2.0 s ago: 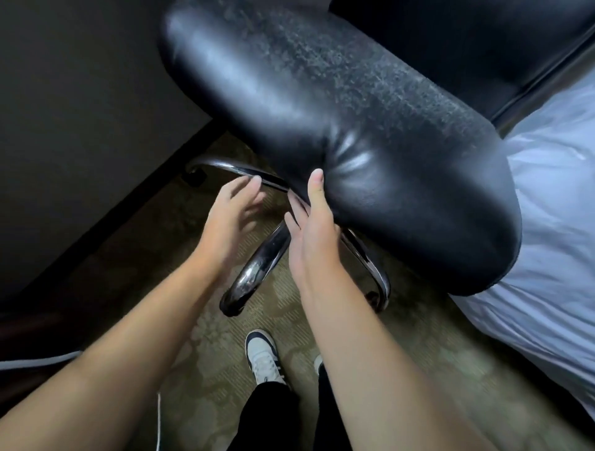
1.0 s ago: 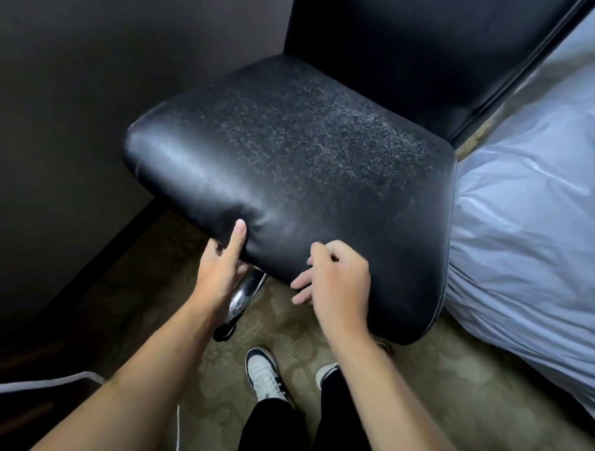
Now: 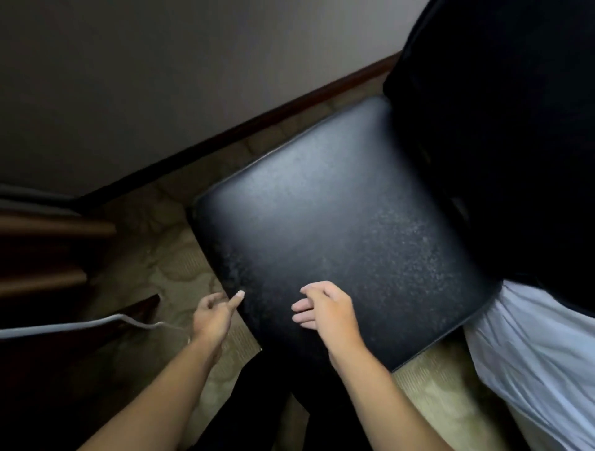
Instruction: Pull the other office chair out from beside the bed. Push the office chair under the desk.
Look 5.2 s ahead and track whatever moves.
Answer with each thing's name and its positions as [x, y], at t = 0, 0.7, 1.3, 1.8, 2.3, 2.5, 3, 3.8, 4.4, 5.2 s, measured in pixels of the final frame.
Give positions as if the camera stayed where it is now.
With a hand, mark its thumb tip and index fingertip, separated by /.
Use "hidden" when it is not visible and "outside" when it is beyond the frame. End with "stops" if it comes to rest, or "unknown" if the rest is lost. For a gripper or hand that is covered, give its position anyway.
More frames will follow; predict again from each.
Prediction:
black leather office chair: [409, 205] outside outside outside hidden hidden hidden hidden hidden hidden
left hand: [245, 292]/[228, 299] [264, 264]/[277, 256] unknown
right hand: [305, 295]/[298, 296] [350, 208]/[349, 228] unknown

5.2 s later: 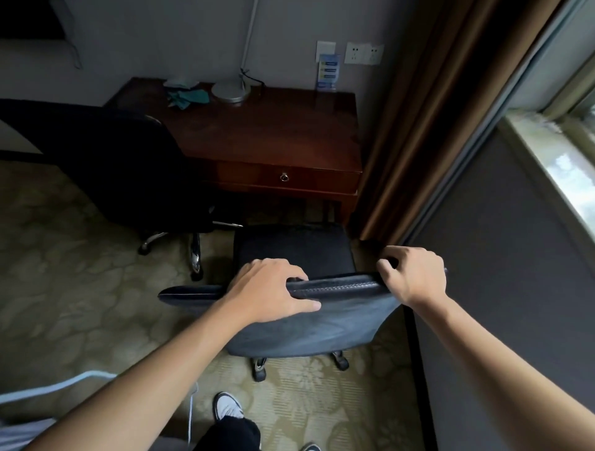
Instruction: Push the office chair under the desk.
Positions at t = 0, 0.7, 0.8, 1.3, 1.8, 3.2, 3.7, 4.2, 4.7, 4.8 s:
black leather office chair: [296, 302] [309, 282] [309, 283] [318, 277] [324, 260] [266, 232] [265, 249] [260, 220] [245, 201] [243, 201]
left hand: [324, 301]/[310, 276] [362, 277]/[334, 271] [353, 278]/[326, 269] [334, 273]/[304, 262] [313, 263]/[281, 250] [266, 229]/[236, 221] [249, 248]/[222, 237] [257, 201]/[233, 193] [239, 178]/[228, 169] [224, 178]/[215, 166]
right hand: [385, 262]/[395, 270] [409, 228]/[420, 238] [404, 231]/[413, 242] [392, 231]/[403, 246] [379, 224]/[393, 238] [325, 202]/[330, 215] [309, 228]/[316, 241] [316, 184]/[321, 198] [300, 162]/[305, 175] [299, 164]/[304, 176]

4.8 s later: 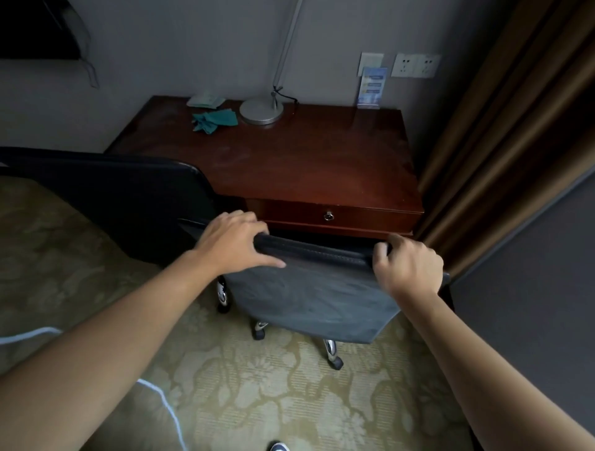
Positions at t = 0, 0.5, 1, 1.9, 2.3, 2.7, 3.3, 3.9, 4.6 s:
black leather office chair: [311, 293] [309, 264] [307, 256] [306, 229] [306, 218] [321, 196] [330, 197] [350, 200] [355, 210]
left hand: [288, 265]/[270, 237] [298, 236]/[273, 219] [296, 229]/[268, 213] [301, 206]/[269, 194] [305, 194]/[273, 183] [322, 173]/[291, 166] [325, 174]/[294, 168] [325, 180]/[296, 172] [326, 147]/[314, 157]
right hand: [388, 244]/[393, 260] [405, 211]/[409, 229] [405, 207]/[408, 225] [406, 183]/[406, 201] [406, 171]/[407, 186] [411, 152]/[411, 164] [412, 156]/[414, 167] [410, 160]/[413, 169] [400, 163]/[401, 168]

